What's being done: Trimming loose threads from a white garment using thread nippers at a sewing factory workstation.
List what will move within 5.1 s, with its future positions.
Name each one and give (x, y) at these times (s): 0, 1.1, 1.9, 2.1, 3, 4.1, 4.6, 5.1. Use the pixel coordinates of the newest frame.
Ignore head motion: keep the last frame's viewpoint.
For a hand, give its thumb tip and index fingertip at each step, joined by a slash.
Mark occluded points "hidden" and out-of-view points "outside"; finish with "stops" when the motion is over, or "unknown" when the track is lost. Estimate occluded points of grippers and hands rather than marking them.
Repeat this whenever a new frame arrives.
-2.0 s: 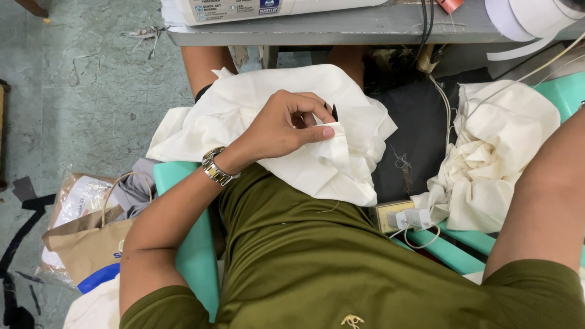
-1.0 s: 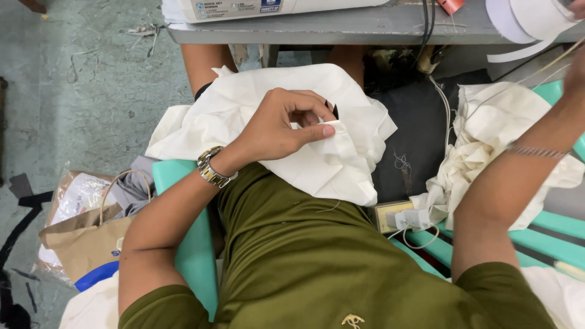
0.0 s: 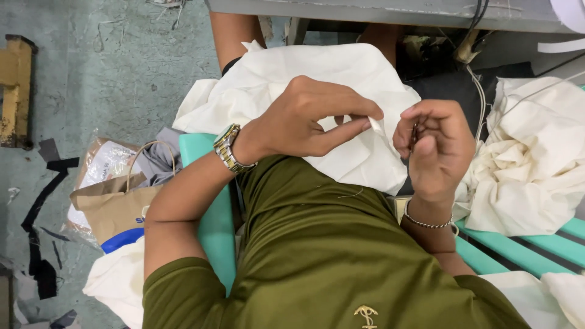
white garment: (311, 105) (308, 99) (327, 110) (324, 111) (329, 115) (291, 81) (293, 101) (328, 145)
red thread nippers: (415, 133) (402, 141) (420, 116) (444, 126) (430, 131) (484, 122) (455, 146) (567, 156)
left hand: (370, 121)/(377, 119) (373, 133)/(374, 128) (349, 96)/(370, 57) (335, 72)/(326, 60) (349, 109)/(350, 125) unknown
right hand: (420, 136)/(410, 115) (381, 144)/(394, 126) (392, 106)/(416, 99) (417, 116)/(424, 121) (439, 135)/(399, 139) (437, 135)/(451, 126) (426, 143)/(426, 139) (553, 165)/(536, 168)

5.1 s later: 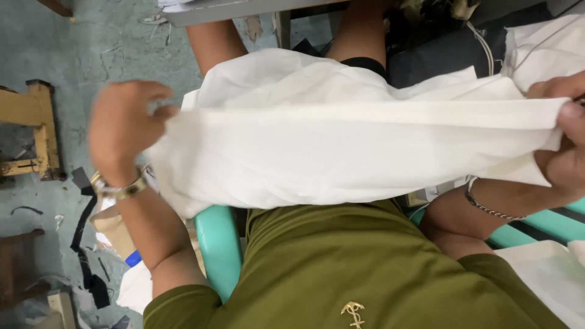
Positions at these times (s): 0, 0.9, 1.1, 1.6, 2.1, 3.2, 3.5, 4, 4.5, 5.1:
white garment: (311, 133) (289, 129) (279, 126) (277, 125) (275, 123) (272, 124) (278, 101) (276, 101) (281, 105) (268, 98)
red thread nippers: (580, 101) (563, 30) (433, 104) (362, 112) (364, 108) (389, 97) (422, 84) (397, 81) (427, 91) (434, 114)
left hand: (171, 97)/(172, 86) (327, 89)/(341, 96) (329, 102)/(340, 95) (326, 97)/(327, 85) (322, 97)/(322, 84) (310, 86)/(308, 74) (224, 33)/(212, 26) (222, 78)/(218, 70) (355, 71)/(346, 62) (327, 82)/(330, 99)
right hand: (562, 114)/(545, 121) (551, 30)/(530, 11) (414, 97)/(420, 73) (343, 122)/(363, 102) (346, 118)/(366, 98) (352, 111)/(377, 80) (389, 86)/(412, 59) (370, 76)/(375, 64) (393, 79)/(408, 56) (399, 119)/(405, 93)

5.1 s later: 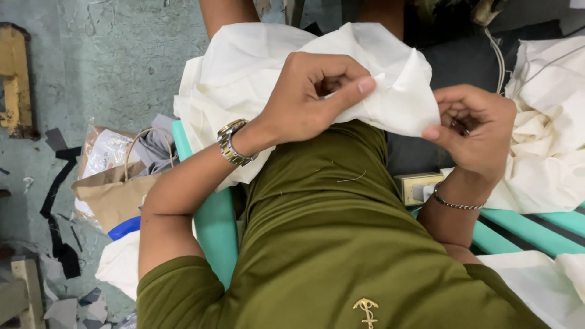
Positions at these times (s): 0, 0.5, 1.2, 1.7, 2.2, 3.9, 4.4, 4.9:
white garment: (292, 87) (288, 85) (296, 83) (294, 84) (293, 85) (295, 73) (280, 38) (322, 93)
red thread nippers: (459, 126) (457, 117) (403, 176) (382, 127) (379, 128) (421, 56) (503, 26) (559, 6)
left hand: (371, 80)/(366, 98) (355, 73)/(354, 94) (347, 81)/(344, 94) (352, 88)/(342, 100) (354, 94)/(347, 104) unknown
right hand: (422, 126)/(431, 100) (418, 105)/(432, 98) (372, 159)/(370, 164) (369, 125)/(386, 111) (356, 123)/(387, 114) (395, 52)/(409, 51) (505, 89)/(496, 86) (510, 16)/(520, 14)

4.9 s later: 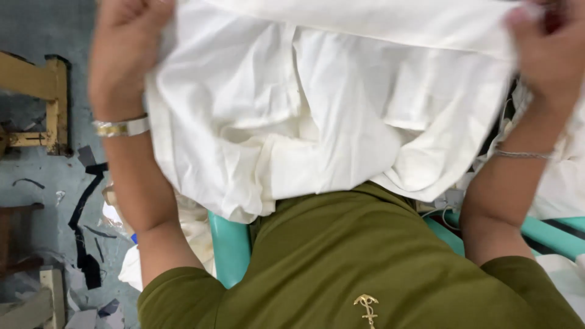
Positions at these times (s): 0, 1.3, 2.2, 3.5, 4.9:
white garment: (324, 105) (300, 128) (302, 110) (295, 127) (297, 127)
red thread nippers: (550, 16) (360, 158) (313, 209) (359, 126) (351, 120)
left hand: (182, 3)/(171, 33) (304, 47)/(291, 48) (395, 149)/(380, 160) (312, 97)/(307, 115) (315, 126)/(316, 124)
right hand: (503, 28)/(513, 26) (347, 168)/(343, 160) (317, 187)/(306, 183) (321, 112)/(323, 104) (322, 113)/(327, 115)

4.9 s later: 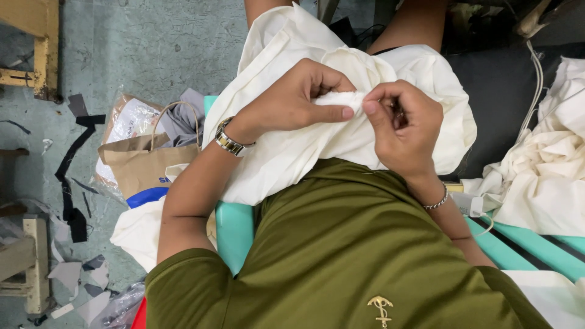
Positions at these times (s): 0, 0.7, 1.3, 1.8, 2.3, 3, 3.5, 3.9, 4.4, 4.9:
red thread nippers: (397, 111) (399, 99) (398, 105) (391, 111) (389, 113) (385, 115) (397, 113) (402, 112) (396, 114) (390, 120)
left hand: (358, 113)/(356, 110) (371, 102)/(366, 88) (360, 83)/(355, 91) (359, 80)/(353, 89) (360, 84)/(353, 92) (359, 81)/(354, 89) (330, 37)/(331, 48) (364, 79)/(341, 95) (367, 70)/(344, 86) (377, 91)/(357, 102)
right hand: (366, 98)/(369, 101) (374, 89)/(375, 99) (382, 101)/(407, 86) (370, 107)/(402, 95) (367, 105)/(398, 96) (362, 108)/(393, 96) (366, 104)/(383, 84) (392, 111)/(398, 85) (375, 106)/(411, 93) (365, 113)/(406, 100)

